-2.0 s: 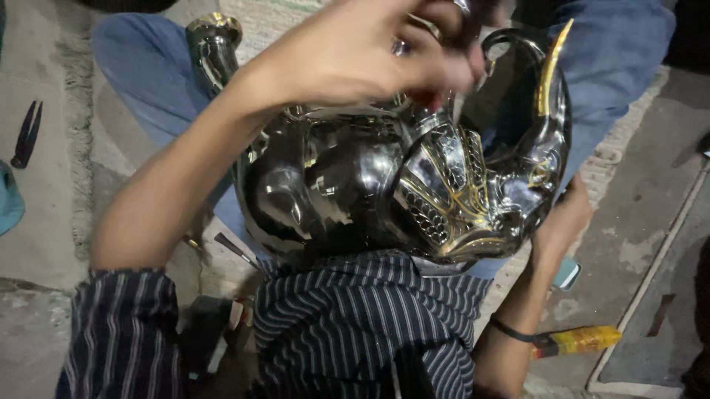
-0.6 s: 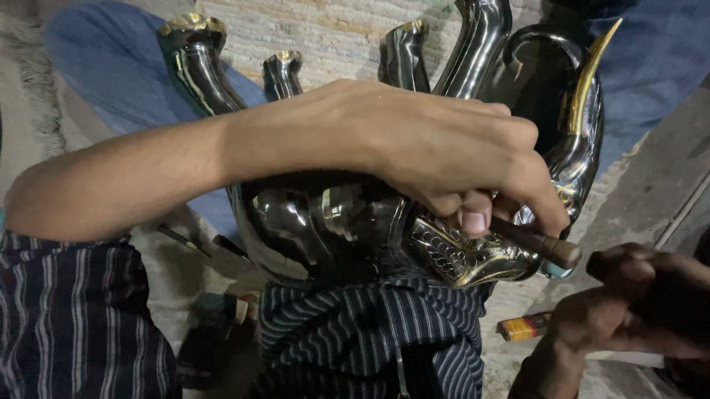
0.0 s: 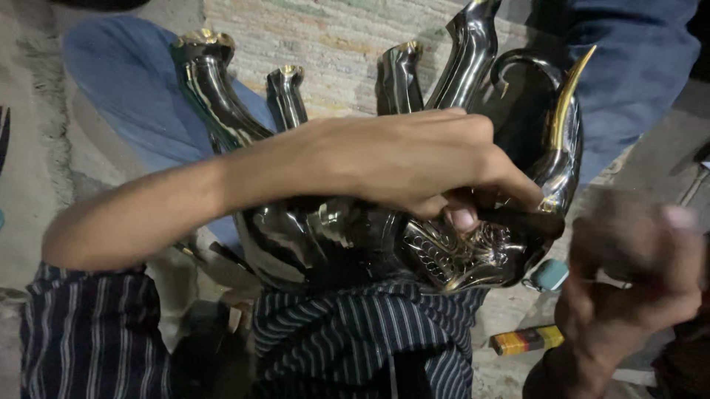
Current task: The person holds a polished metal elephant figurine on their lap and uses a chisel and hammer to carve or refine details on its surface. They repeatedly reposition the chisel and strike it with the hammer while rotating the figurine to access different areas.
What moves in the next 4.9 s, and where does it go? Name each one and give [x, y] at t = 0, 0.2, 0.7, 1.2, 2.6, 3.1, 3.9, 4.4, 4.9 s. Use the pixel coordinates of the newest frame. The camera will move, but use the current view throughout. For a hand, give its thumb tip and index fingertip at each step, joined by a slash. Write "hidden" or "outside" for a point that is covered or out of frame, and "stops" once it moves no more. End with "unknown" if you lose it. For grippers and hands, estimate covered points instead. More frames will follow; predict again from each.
small metal chisel: [513, 219] [511, 212] [509, 193] [502, 174] [448, 117] [406, 138] [394, 138] [401, 142] [421, 138]
dark wooden mallet stick: [627, 238] [614, 216] [596, 187] [662, 196] [617, 76] [637, 57] [594, 37] [575, 48] [577, 44]
left hand: [473, 222]/[544, 197] [479, 225]/[546, 191] [458, 209]/[526, 172] [471, 191]/[516, 153] [456, 148]/[470, 113] [430, 171]/[416, 141] [404, 168]/[393, 136] [413, 167]/[408, 137] [416, 162]/[428, 135]
right hand: [585, 247]/[654, 231] [581, 221]/[658, 186] [577, 205]/[638, 167] [606, 199]/[684, 170] [583, 148]/[603, 79] [581, 117]/[560, 90] [507, 87]/[469, 38] [498, 84]/[463, 33] [510, 101]/[479, 37]

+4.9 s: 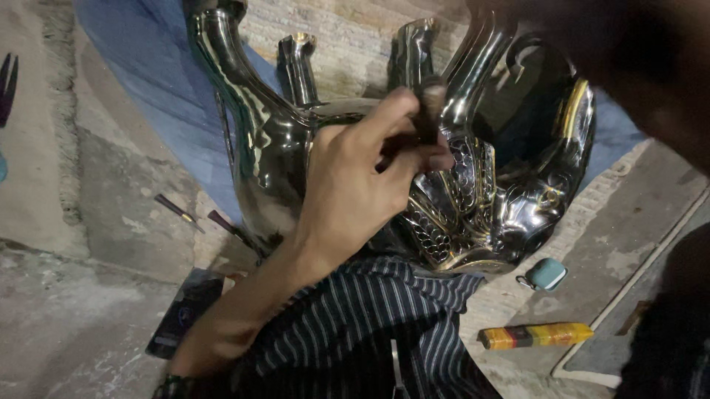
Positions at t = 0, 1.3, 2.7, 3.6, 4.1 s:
small metal chisel: [429, 119] [515, 173] [515, 238] [515, 228] [512, 195]
dark wooden mallet stick: [599, 28] [627, 161] [634, 276] [604, 252] [660, 247]
left hand: [421, 144]/[436, 116] [480, 178]/[519, 151] [480, 219]/[537, 227] [470, 214]/[520, 212] [461, 182]/[534, 178]
right hand: [523, 85]/[499, 14] [588, 210]/[677, 164] [576, 250]/[705, 277] [565, 246]/[660, 238] [610, 231]/[667, 207]

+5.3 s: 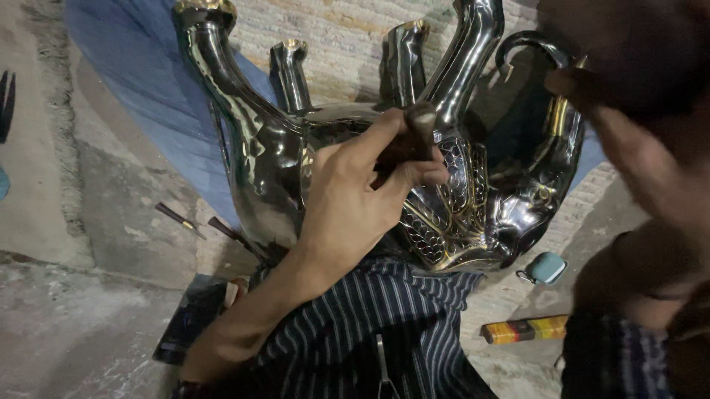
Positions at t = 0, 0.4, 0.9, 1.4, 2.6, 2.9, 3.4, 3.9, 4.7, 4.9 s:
small metal chisel: [422, 135] [422, 136] [452, 141] [493, 160] [512, 225] [505, 230] [504, 155] [512, 175] [523, 211] [519, 232]
dark wooden mallet stick: [627, 50] [499, 63] [544, 61] [576, 130] [612, 216] [618, 285] [648, 255] [656, 224] [608, 312] [606, 318]
left hand: [429, 160]/[435, 132] [412, 160]/[426, 137] [432, 157]/[456, 131] [458, 175]/[490, 146] [469, 220]/[528, 209] [463, 222]/[508, 215] [482, 176]/[518, 161] [473, 177]/[510, 163] [480, 217]/[549, 189] [481, 231]/[548, 214]
right hand: [576, 107]/[621, 14] [570, 102]/[574, 10] [573, 116]/[559, 31] [586, 177]/[608, 90] [565, 252]/[680, 274] [560, 259]/[685, 289] [605, 230]/[685, 233] [592, 200]/[641, 168] [557, 289]/[664, 295] [542, 288]/[651, 300]

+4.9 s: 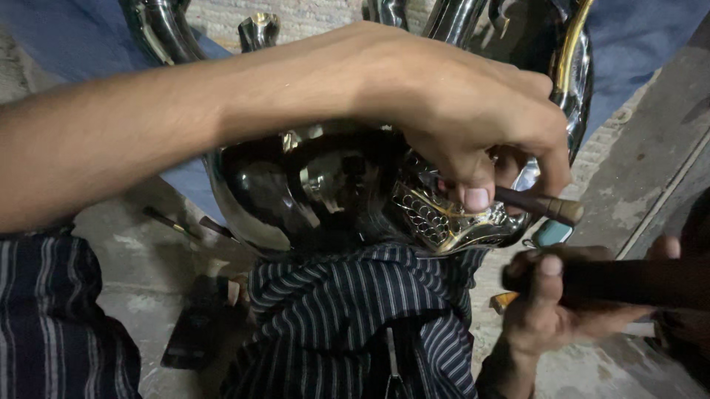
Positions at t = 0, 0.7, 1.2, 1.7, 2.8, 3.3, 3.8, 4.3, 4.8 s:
small metal chisel: [526, 202] [528, 185] [518, 151] [440, 113] [462, 117] [504, 135] [522, 153] [498, 185] [479, 199]
dark wooden mallet stick: [621, 283] [647, 247] [603, 144] [670, 136] [592, 33] [581, 85] [657, 192] [564, 211] [558, 241]
left hand: [486, 205]/[557, 180] [493, 190]/[550, 169] [494, 145]/[550, 115] [446, 141]/[455, 86] [440, 140]/[461, 94] [459, 140]/[510, 105] [474, 158]/[536, 124] [466, 194]/[526, 169] [444, 196]/[503, 197]
right hand: [553, 258]/[667, 260] [567, 238]/[702, 233] [545, 217]/[652, 166] [599, 150]/outside [548, 84]/outside [554, 131]/[578, 46] [567, 197]/[667, 146] [513, 241]/[589, 195] [488, 251]/[567, 216]

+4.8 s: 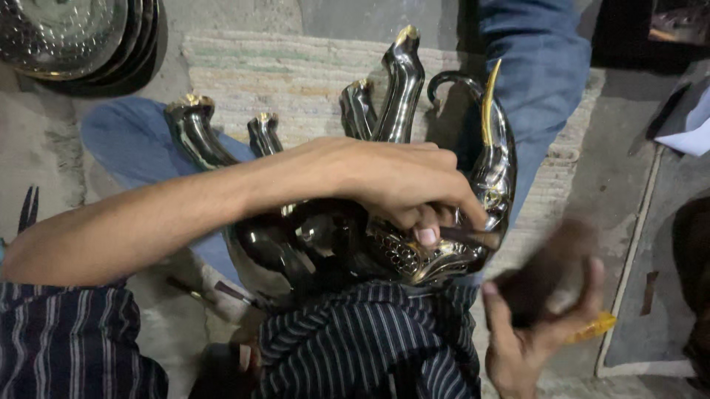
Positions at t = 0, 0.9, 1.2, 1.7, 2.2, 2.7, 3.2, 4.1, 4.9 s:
small metal chisel: [457, 236] [471, 240] [475, 259] [479, 255] [486, 218] [441, 164] [412, 171] [431, 168] [465, 190]
dark wooden mallet stick: [546, 272] [602, 276] [600, 276] [551, 275] [567, 248] [620, 173] [580, 107] [562, 96] [622, 179]
left hand: [426, 237]/[478, 233] [444, 245]/[490, 241] [440, 258]/[484, 267] [452, 250]/[466, 253] [457, 212]/[507, 196] [440, 191]/[456, 157] [413, 192]/[413, 164] [415, 185]/[428, 156] [444, 204]/[477, 175]
right hand: [485, 289]/[548, 247] [503, 288]/[587, 285] [518, 286]/[596, 288] [534, 280]/[550, 280] [523, 261]/[606, 217] [558, 233]/[645, 187] [535, 147]/[554, 88] [525, 149]/[486, 90] [567, 207]/[607, 174]

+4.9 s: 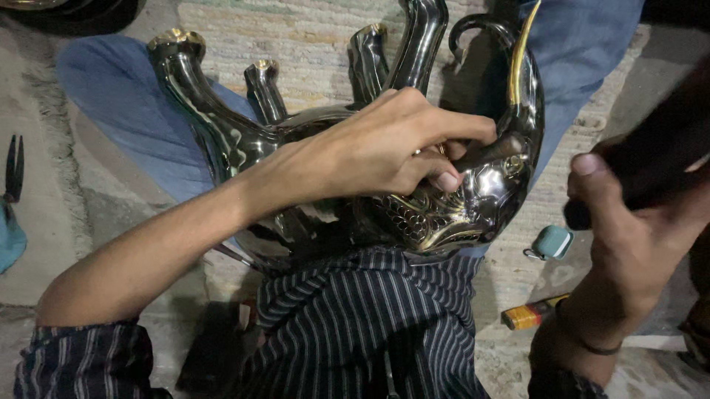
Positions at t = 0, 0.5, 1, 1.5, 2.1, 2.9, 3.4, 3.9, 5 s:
small metal chisel: [479, 156] [490, 168] [489, 197] [477, 215] [489, 196] [494, 198] [488, 155] [446, 119] [438, 124]
dark wooden mallet stick: [655, 150] [627, 191] [604, 242] [549, 221] [621, 236] [578, 201] [590, 139] [659, 114] [611, 49]
left hand: [455, 170]/[493, 140] [462, 185]/[507, 143] [453, 207]/[501, 193] [431, 200]/[487, 204] [452, 214]/[491, 192] [462, 210]/[508, 185] [452, 168]/[493, 135] [430, 144]/[452, 98] [426, 150]/[436, 108]
right hand: [588, 178]/[638, 144] [555, 209]/[664, 158] [510, 244]/[610, 229] [493, 255]/[589, 241] [542, 259]/[640, 255] [523, 227]/[619, 192] [563, 188]/[684, 145] [592, 165]/[702, 108] [550, 113]/[524, 47]

